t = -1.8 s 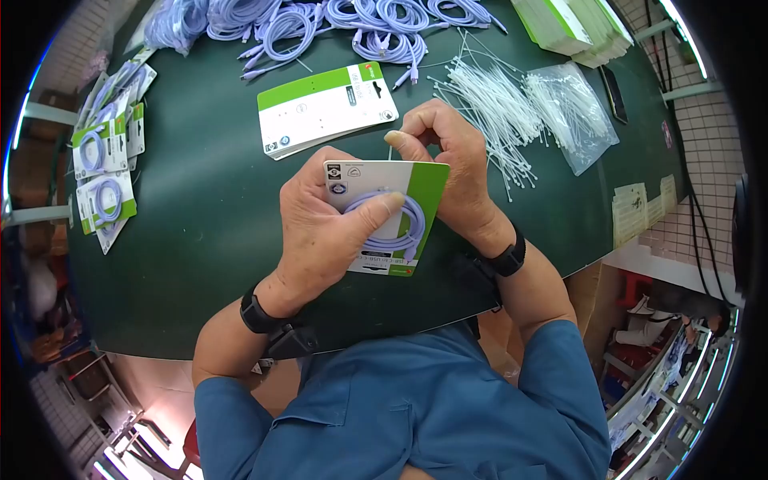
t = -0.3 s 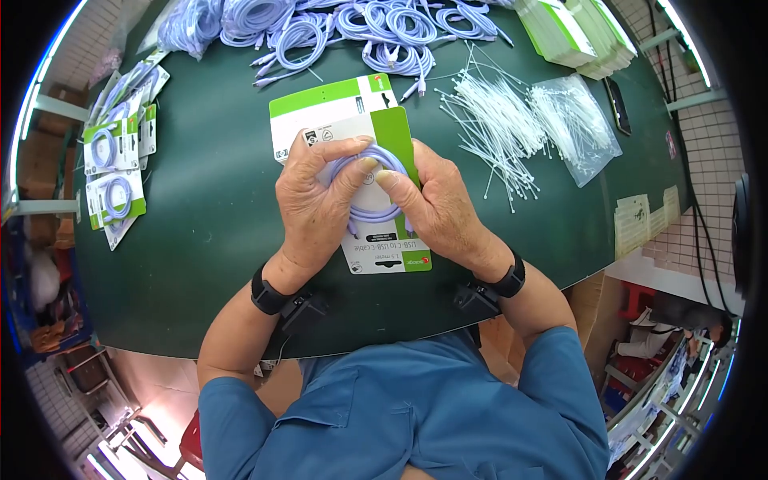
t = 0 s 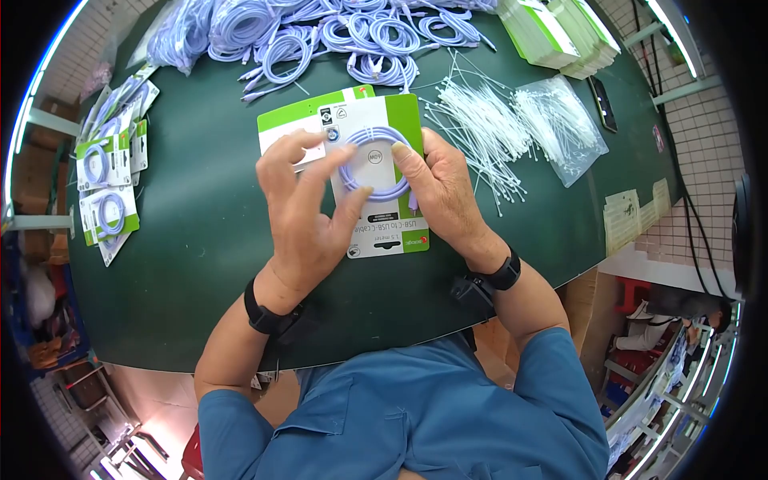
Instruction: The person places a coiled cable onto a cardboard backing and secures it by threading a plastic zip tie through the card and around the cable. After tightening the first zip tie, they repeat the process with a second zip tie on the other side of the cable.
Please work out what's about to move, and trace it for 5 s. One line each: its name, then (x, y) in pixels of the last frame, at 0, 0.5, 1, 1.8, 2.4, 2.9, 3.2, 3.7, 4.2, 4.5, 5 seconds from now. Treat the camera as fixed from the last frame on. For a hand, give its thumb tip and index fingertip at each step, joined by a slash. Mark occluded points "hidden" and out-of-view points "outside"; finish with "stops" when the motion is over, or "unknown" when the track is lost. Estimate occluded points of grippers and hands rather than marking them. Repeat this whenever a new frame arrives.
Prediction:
green-white card with tied purple cable: (377, 175) (377, 174) (375, 170) (277, 134) (100, 163) stops
coiled purple USB cable: (286, 56) (286, 56) (286, 56) (286, 56) (286, 56) (286, 46) (287, 46) (325, 104) (385, 157) (406, 154) (394, 150)
left hand: (361, 177)/(350, 151) (377, 204)/(376, 179) (365, 175)/(365, 152) (245, 143)/(245, 136) (136, 127)/(131, 122) (309, 74)/(291, 60) (285, 60)/(267, 64) (364, 167)/(348, 151) (393, 219)/(411, 185) (419, 204)/(447, 189) (393, 187)/(409, 163)
right hand: (393, 147)/(386, 149) (394, 150)/(389, 150) (396, 153)/(386, 138) (395, 166)/(389, 138) (381, 201)/(376, 189) (375, 206)/(369, 195) (373, 203)/(372, 196) (390, 142)/(369, 147) (418, 210)/(393, 170) (432, 204)/(389, 153) (428, 203)/(387, 153)

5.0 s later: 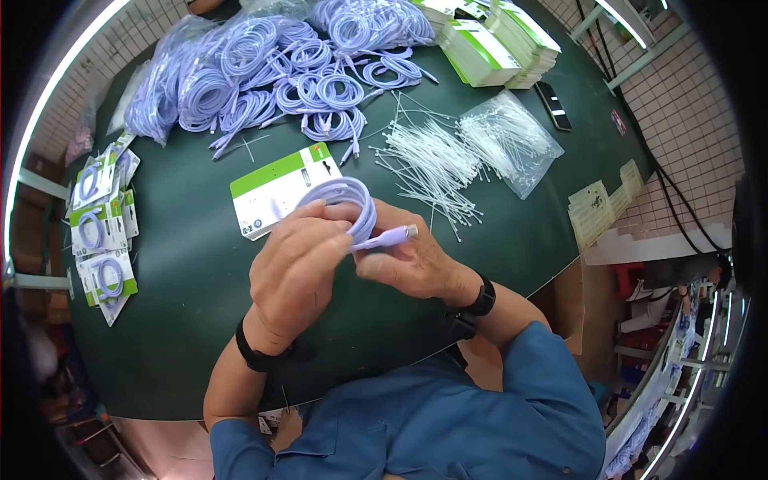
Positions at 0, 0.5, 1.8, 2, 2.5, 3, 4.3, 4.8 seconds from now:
coiled purple USB cable: (335, 210) (298, 191) (333, 221) (332, 224) (341, 240) (334, 229) (337, 261) (327, 239)
left hand: (339, 240)/(342, 222) (275, 200)/(276, 173) (327, 211)/(333, 188) (326, 209)/(333, 195) (315, 204)/(340, 215) (291, 218)/(313, 201) (325, 252)/(330, 241) (317, 231)/(296, 183)
right hand: (363, 251)/(331, 213) (330, 233)/(310, 245) (346, 207)/(331, 199) (341, 215)/(332, 197) (342, 231)/(357, 243) (340, 208)/(336, 226) (336, 254)/(352, 261) (336, 233)/(351, 248)

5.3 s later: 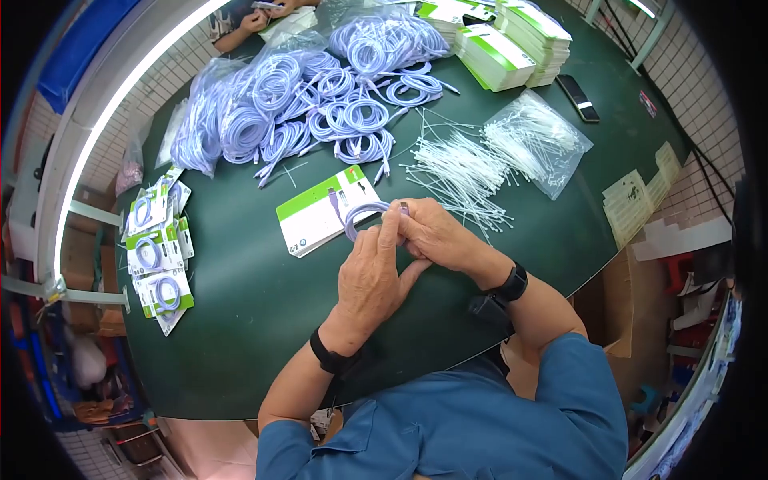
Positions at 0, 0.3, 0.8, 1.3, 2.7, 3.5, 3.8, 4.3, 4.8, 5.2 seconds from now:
coiled purple USB cable: (372, 223) (375, 233) (350, 238) (359, 258) (374, 211) (394, 179) (395, 171) (357, 215) (349, 230) (344, 260)
green-white cardboard backing card: (328, 210) (328, 210) (328, 210) (328, 210) (328, 210) (337, 204) (333, 206) (377, 254) (344, 280) (353, 267)
left hand: (417, 262)/(394, 208) (402, 261)/(395, 232) (374, 269)/(374, 259) (360, 295)/(375, 283) (342, 244)/(336, 213) (325, 224)/(321, 187) (297, 209)/(300, 196) (361, 273)/(359, 264) (342, 283)/(361, 275) (346, 286)/(358, 270)
right hand: (386, 217)/(388, 232) (384, 218)/(378, 204) (395, 244)/(372, 205) (390, 282)/(378, 270) (394, 242)/(390, 231) (405, 211)/(404, 199) (403, 205)/(402, 191) (369, 249)/(363, 241) (360, 261)/(355, 252) (369, 281)/(360, 274)

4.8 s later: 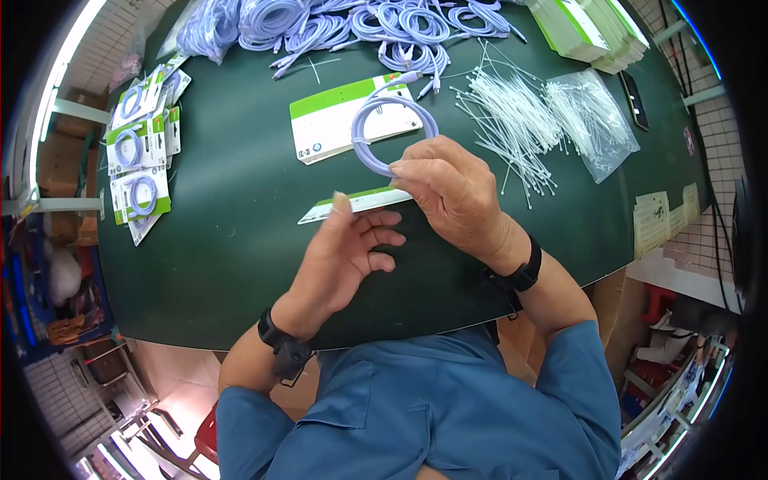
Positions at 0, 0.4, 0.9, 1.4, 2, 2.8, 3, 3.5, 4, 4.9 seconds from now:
coiled purple USB cable: (395, 137) (376, 175) (380, 158) (372, 162) (373, 168) (372, 175) (370, 170) (351, 158) (356, 163) (414, 245)
green-white cardboard backing card: (364, 202) (379, 188) (378, 169) (371, 173) (373, 182) (372, 186) (370, 178) (364, 167) (368, 170) (406, 225)
white plastic zip tie: hidden hidden hidden hidden hidden hidden hidden hidden (466, 115) (474, 129)
left hand: (365, 204)/(388, 199) (368, 210)/(386, 193) (381, 196)/(390, 168) (360, 167)/(364, 151) (356, 161)/(375, 156) (363, 179)/(363, 166) (359, 177)/(359, 157) (340, 161)/(337, 127) (345, 171)/(343, 137) (392, 240)/(395, 208)
right hand: (397, 181)/(399, 167) (401, 209)/(396, 196) (400, 200)/(393, 185) (387, 206)/(379, 188) (386, 213)/(375, 197) (380, 217)/(374, 201) (381, 209)/(375, 196) (480, 121)/(483, 113) (475, 120)/(483, 121) (462, 128)/(465, 129)

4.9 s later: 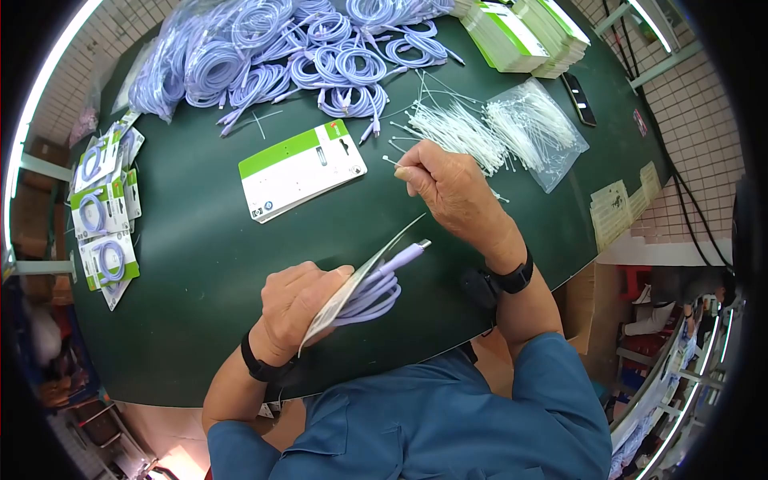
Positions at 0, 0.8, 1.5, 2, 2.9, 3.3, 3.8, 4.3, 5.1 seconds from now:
coiled purple USB cable: (370, 295) (461, 359) (459, 352) (463, 339) (331, 170) (321, 171) (328, 176) (335, 180) (326, 172)
green-white cardboard backing card: (360, 276) (396, 345) (393, 351) (397, 343) (336, 167) (322, 168) (325, 170) (335, 176) (329, 172)
white plastic zip tie: (414, 172) (399, 274) (382, 304) (380, 296) (348, 236) (343, 253) (360, 249) (344, 254) (338, 267)
left hand: (349, 292)/(346, 265) (378, 343)/(386, 330) (374, 337)/(387, 323) (378, 330)/(389, 311) (318, 175)/(313, 166) (313, 177)/(312, 174) (321, 182)/(317, 176) (324, 186)/(312, 172) (308, 179)/(295, 155)
right hand: (402, 172)/(405, 172) (384, 287)/(388, 272) (381, 309)/(382, 295) (387, 310)/(381, 299) (365, 230)/(344, 227) (346, 252)/(334, 256) (350, 222)/(339, 220) (353, 227)/(338, 223) (342, 250)/(333, 247)

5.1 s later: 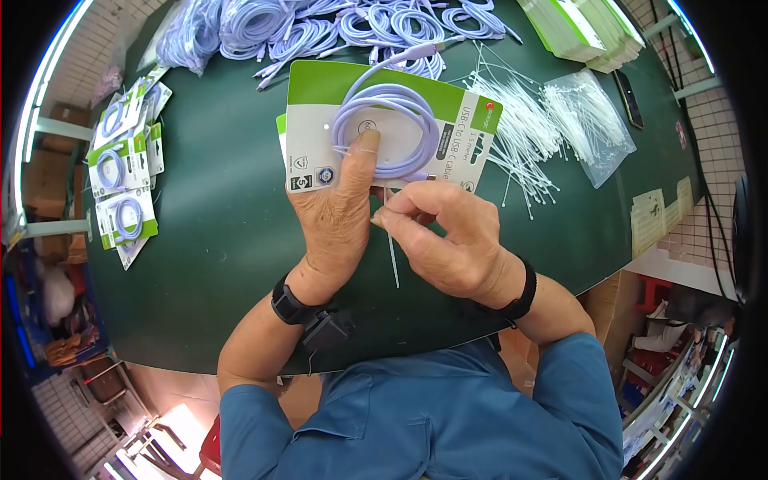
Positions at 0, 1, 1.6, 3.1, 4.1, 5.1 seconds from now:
coiled purple USB cable: (385, 131) (403, 144) (404, 147) (400, 141) (406, 145) (427, 168)
green-white cardboard backing card: (389, 131) (408, 140) (396, 138) (387, 132) (394, 138) (435, 167)
white plastic zip tie: (390, 239) (417, 172) (411, 169) (404, 209) (398, 208) (413, 217)
left hand: (365, 135)/(350, 108) (389, 147)/(376, 134) (392, 149)/(384, 144) (387, 148)/(385, 142) (393, 159)/(393, 149) (414, 167)/(399, 152)
right hand: (394, 219)/(389, 215) (409, 188)/(429, 176) (421, 174)/(405, 162) (412, 196)/(411, 190) (410, 188)/(396, 182) (466, 191)/(441, 171)

